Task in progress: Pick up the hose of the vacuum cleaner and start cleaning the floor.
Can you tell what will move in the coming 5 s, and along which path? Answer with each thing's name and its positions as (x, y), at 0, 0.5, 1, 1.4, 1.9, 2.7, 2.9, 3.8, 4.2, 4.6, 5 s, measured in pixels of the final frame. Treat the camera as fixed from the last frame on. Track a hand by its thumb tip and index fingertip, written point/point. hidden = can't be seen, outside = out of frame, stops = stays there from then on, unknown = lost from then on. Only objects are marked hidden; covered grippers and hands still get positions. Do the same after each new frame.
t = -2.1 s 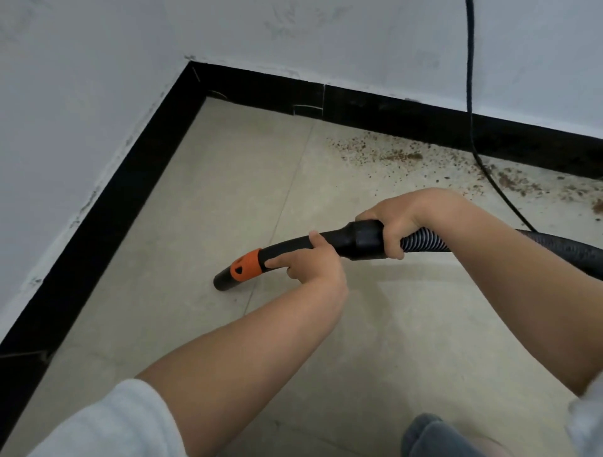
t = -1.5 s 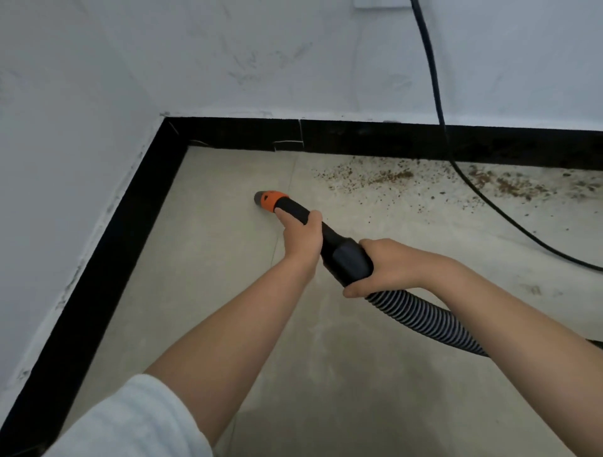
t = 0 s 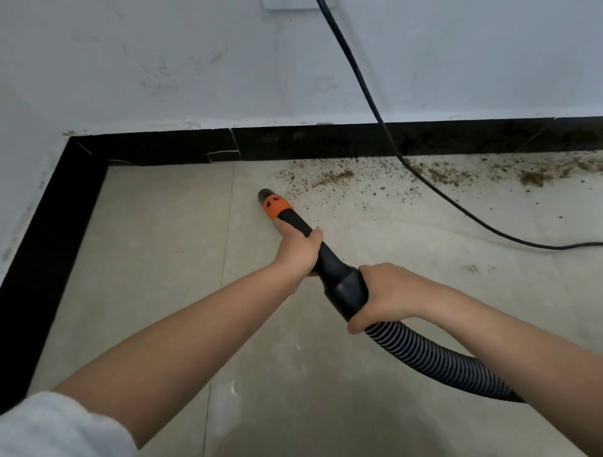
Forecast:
black ribbed vacuum hose with orange-tipped handle: (341, 284) (333, 294) (292, 279) (391, 294) (362, 283) (338, 260) (332, 252) (357, 242) (388, 243) (414, 245) (450, 244)
left hand: (316, 227)/(273, 216) (286, 262)/(249, 273) (251, 242)/(227, 254) (337, 253)/(303, 264) (331, 231)/(298, 230) (322, 205)/(294, 196) (318, 199)/(290, 189) (347, 186)/(319, 175) (385, 186)/(353, 171) (416, 187)/(385, 170) (456, 187)/(422, 170)
right hand: (342, 329)/(348, 293) (354, 334)/(348, 301) (293, 314)/(301, 286) (400, 336)/(399, 304) (358, 319)/(375, 293) (322, 280)/(350, 265) (317, 272)/(345, 259) (338, 254)/(365, 249) (370, 253)/(396, 252) (397, 253)/(421, 255) (432, 251)/(453, 257)

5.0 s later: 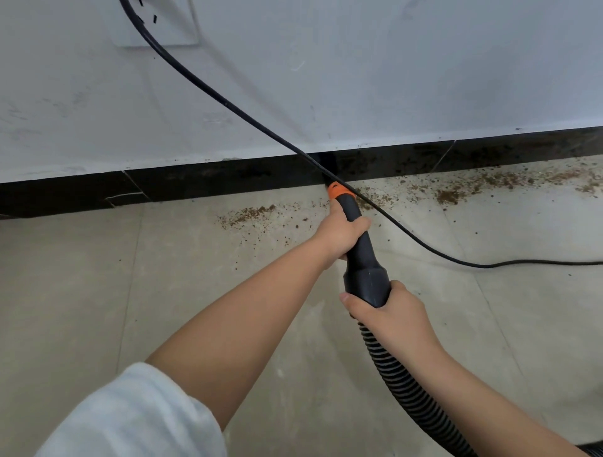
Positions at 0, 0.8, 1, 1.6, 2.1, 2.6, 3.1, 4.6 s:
black ribbed vacuum hose with orange-tipped handle: (366, 277) (289, 275) (247, 272) (123, 287) (51, 293) (49, 318) (166, 343) (89, 316)
left hand: (366, 216)/(336, 199) (274, 218)/(246, 207) (227, 218)/(201, 209) (94, 237)/(70, 233) (20, 244)/(3, 245) (4, 272)/outside (133, 275)/(112, 270) (47, 262)/(27, 259)
right hand: (342, 290)/(368, 292) (266, 296)/(295, 285) (219, 299)/(250, 283) (81, 321)/(122, 298) (3, 331)/(49, 302) (5, 361)/(40, 334) (122, 388)/(169, 352) (50, 355)/(95, 322)

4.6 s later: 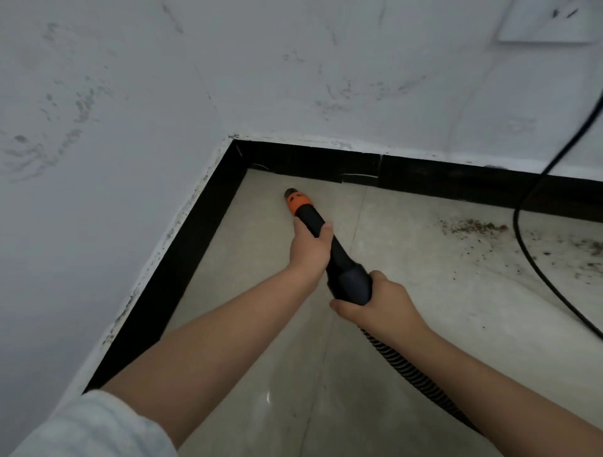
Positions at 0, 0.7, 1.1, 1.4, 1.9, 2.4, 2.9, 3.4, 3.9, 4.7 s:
black ribbed vacuum hose with orange-tipped handle: (348, 278) (537, 377) (534, 369) (551, 381) (539, 376) (561, 403) outside outside (491, 407) outside
left hand: (327, 220)/(301, 212) (527, 304)/(456, 263) (514, 284)/(461, 264) (524, 287)/(479, 271) (528, 291)/(481, 272) (529, 299)/(481, 285) (559, 328)/(501, 297) (544, 338)/(473, 306) (424, 318)/(374, 315) (527, 392)/(448, 360)
right hand: (328, 300)/(355, 285) (515, 404)/(554, 394) (515, 392)/(559, 389) (528, 400)/(577, 401) (524, 408)/(566, 402) (561, 453)/outside outside outside outside/(521, 438) outside

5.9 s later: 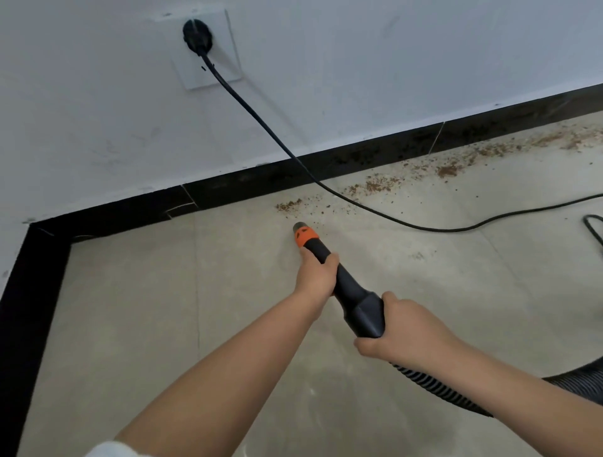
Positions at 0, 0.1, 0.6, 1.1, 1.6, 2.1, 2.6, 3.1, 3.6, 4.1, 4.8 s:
black ribbed vacuum hose with orange-tipped handle: (362, 309) (359, 303) (327, 274) (308, 260) (340, 275) (333, 255) (356, 266) (363, 280) (364, 314) (390, 301) (252, 327)
left hand: (331, 251)/(301, 243) (326, 246)/(296, 240) (299, 224)/(272, 220) (277, 219)/(253, 218) (312, 223)/(287, 219) (313, 205)/(292, 203) (339, 213)/(315, 208) (339, 223)/(313, 218) (336, 252)/(313, 244) (363, 240)/(333, 233) (199, 300)/(165, 311)
right hand: (352, 338)/(376, 314) (350, 332)/(372, 309) (318, 297)/(339, 279) (302, 285)/(317, 266) (327, 299)/(346, 283) (320, 275)/(342, 264) (343, 286)/(364, 275) (350, 304)/(373, 289) (353, 339)/(378, 320) (377, 329)/(397, 311) (257, 359)/(258, 331)

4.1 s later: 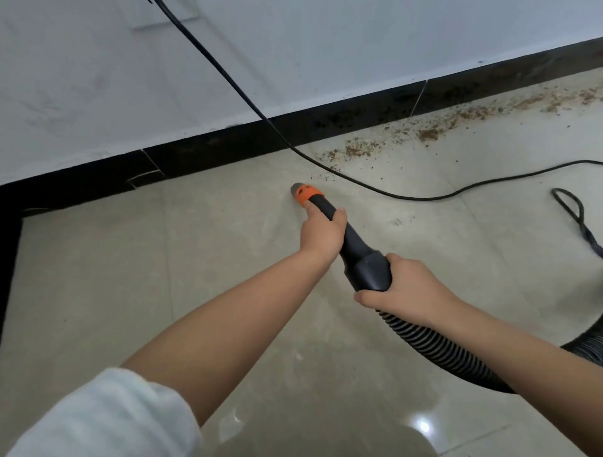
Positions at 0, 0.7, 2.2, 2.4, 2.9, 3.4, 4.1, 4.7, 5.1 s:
black ribbed vacuum hose with orange-tipped handle: (366, 267) (223, 298) (94, 285) (104, 300) (140, 317) (151, 296) (324, 258) (394, 261) (382, 234)
left hand: (339, 205)/(308, 199) (164, 273)/(127, 286) (32, 258)/(8, 274) (39, 281)/(11, 301) (72, 309)/(58, 329) (98, 264)/(72, 273) (299, 202)/(270, 196) (373, 200)/(341, 190) (362, 178)/(332, 169)
right hand: (351, 295)/(372, 276) (228, 330)/(229, 302) (63, 309)/(94, 289) (74, 326)/(105, 302) (114, 347)/(140, 320) (130, 322)/(159, 293) (307, 281)/(332, 262) (375, 284)/(398, 272) (368, 257)/(385, 242)

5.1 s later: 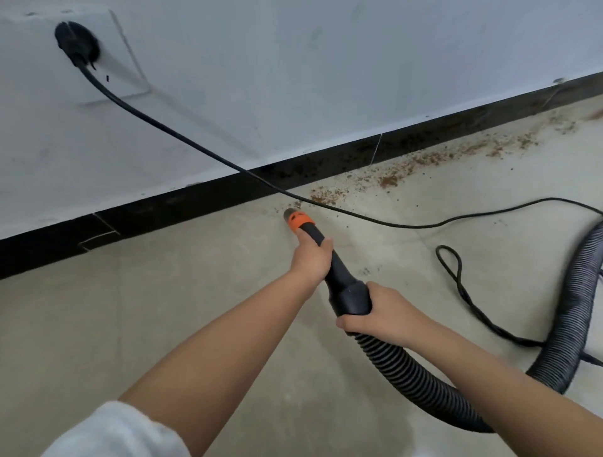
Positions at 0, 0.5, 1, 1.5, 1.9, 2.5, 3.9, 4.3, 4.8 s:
black ribbed vacuum hose with orange-tipped handle: (348, 293) (316, 289) (347, 289) (338, 276) (330, 269) (334, 265) (347, 274) (281, 309) (252, 285)
left hand: (325, 234)/(296, 224) (293, 232)/(264, 223) (327, 229)/(302, 218) (323, 221)/(304, 214) (317, 216)/(304, 211) (321, 216)/(306, 203) (333, 218)/(315, 203) (245, 259)/(210, 251) (226, 236)/(204, 233)
right hand: (334, 321)/(350, 303) (303, 314)/(321, 293) (330, 310)/(350, 294) (321, 298)/(339, 288) (315, 288)/(336, 273) (318, 282)/(340, 268) (331, 290)/(352, 277) (269, 341)/(288, 314) (232, 311)/(258, 291)

